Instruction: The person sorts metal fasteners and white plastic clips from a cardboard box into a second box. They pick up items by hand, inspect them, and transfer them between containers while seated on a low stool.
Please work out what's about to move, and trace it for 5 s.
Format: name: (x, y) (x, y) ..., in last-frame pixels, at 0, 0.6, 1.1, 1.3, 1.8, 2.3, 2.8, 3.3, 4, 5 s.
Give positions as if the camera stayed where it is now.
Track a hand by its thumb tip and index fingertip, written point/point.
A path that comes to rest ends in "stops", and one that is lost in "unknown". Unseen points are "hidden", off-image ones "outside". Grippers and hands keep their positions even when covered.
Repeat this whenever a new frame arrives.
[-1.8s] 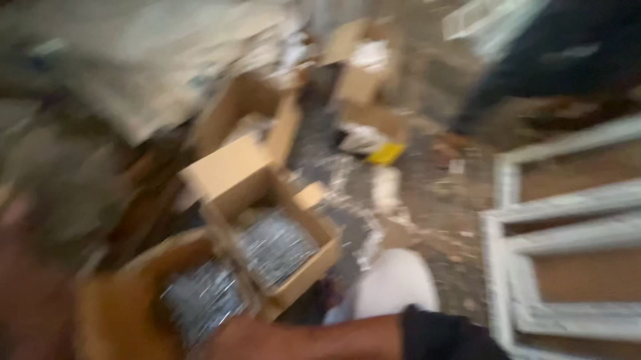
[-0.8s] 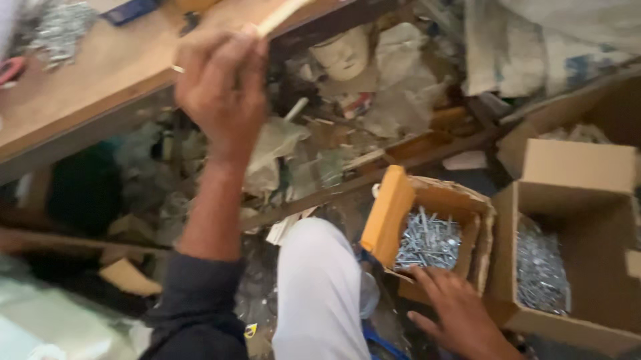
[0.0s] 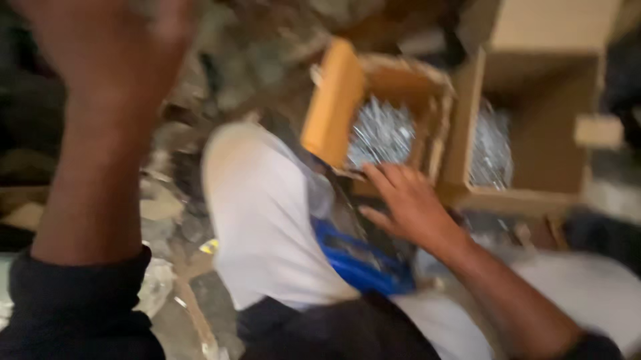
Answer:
white U-shaped plastic clip: hidden hidden hidden hidden hidden hidden hidden hidden (425, 125) (425, 112)
left hand: outside (400, 126)/(402, 125) (404, 128)/(404, 124) (403, 133)/(403, 126) (393, 135)/(394, 130) (406, 138)/(402, 130) (401, 134)/(402, 130) (412, 132)/(412, 130) (426, 110)/(419, 104) (413, 84)/(419, 83)
right hand: (367, 212)/(367, 165) (373, 225)/(368, 170) (372, 222)/(367, 170) (370, 221)/(367, 170) (373, 225)/(369, 172) (371, 223)/(367, 171) (371, 221)/(369, 171) (371, 217)/(370, 171) (376, 220)/(375, 171) (430, 141)/(419, 141)

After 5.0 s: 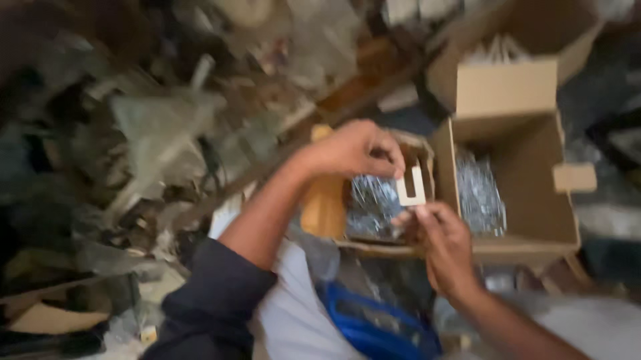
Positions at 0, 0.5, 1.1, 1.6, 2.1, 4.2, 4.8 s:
white U-shaped plastic clip: (411, 188) outside hidden hidden hidden hidden hidden
left hand: (393, 169)/(399, 166) outside (428, 160)/(428, 153) (388, 196)/(390, 191) (403, 187)/(402, 183) (406, 148)/(405, 144) (362, 193)/(363, 194)
right hand: (421, 212)/(410, 212) (378, 244)/(379, 239) (375, 267)/(375, 252) (371, 275)/(370, 249) (372, 282)/(371, 251) stops

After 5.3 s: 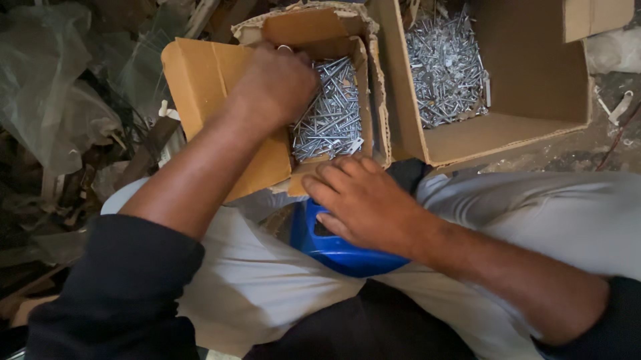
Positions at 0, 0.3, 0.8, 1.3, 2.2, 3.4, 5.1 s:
round white and black cap: hidden hidden hidden hidden (339, 49) outside hidden
left hand: (298, 86)/(295, 83) (298, 89)/(293, 85) (306, 89)/(306, 89) (325, 78)/(321, 76) (338, 75)/(358, 45) (308, 42)/outside (294, 32)/outside
right hand: (322, 221)/(307, 182) (322, 221)/(307, 182) (322, 222)/(305, 181) (323, 211)/(309, 169) (322, 204)/(309, 164) (328, 207)/(310, 168) (338, 210)/(326, 171)

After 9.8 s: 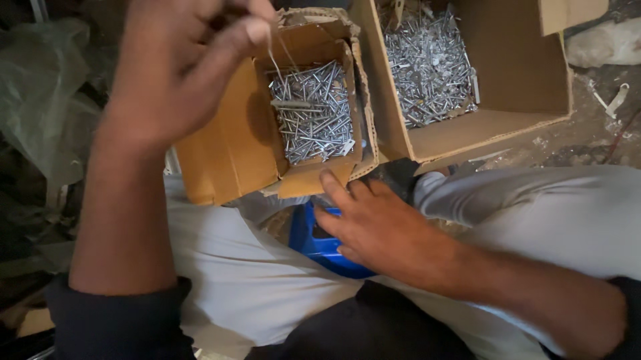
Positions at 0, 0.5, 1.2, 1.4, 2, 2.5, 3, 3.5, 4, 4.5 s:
small white plastic tab with hole: (347, 146) (347, 146) (347, 146) (347, 146) hidden hidden (333, 126) hidden hidden hidden
left hand: (253, 32)/(260, 25) (68, 29)/(72, 24) unknown
right hand: (348, 251)/(323, 211) (350, 253)/(321, 210) (347, 252)/(316, 210) (347, 250)/(316, 208) (351, 251)/(317, 214) (349, 254)/(316, 213) (351, 252)/(317, 209) (354, 253)/(320, 209) (353, 254)/(322, 208) (340, 253)/(313, 224)

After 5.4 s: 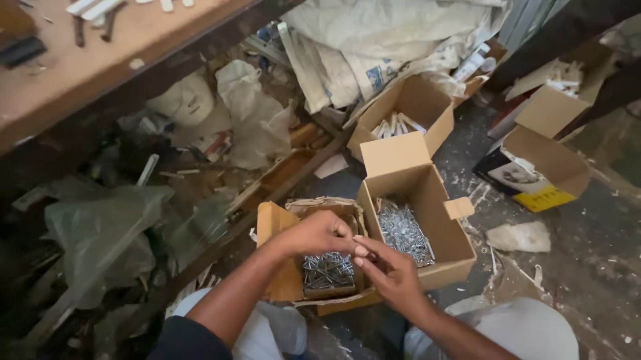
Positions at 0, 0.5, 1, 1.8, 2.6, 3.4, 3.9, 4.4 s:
small white plastic tab with hole: (359, 250) (357, 146) hidden hidden hidden hidden hidden hidden
left hand: (358, 249)/(350, 252) (332, 199)/(323, 199) (325, 206)/(321, 204) (269, 108)/(277, 98) (351, 197)/(345, 189) unknown
right hand: (361, 263)/(360, 240) (380, 143)/(361, 133) (334, 7)/outside (362, 286)/(359, 277) outside (420, 227)/(422, 222) (406, 245)/(408, 239) (402, 232)/(404, 232)

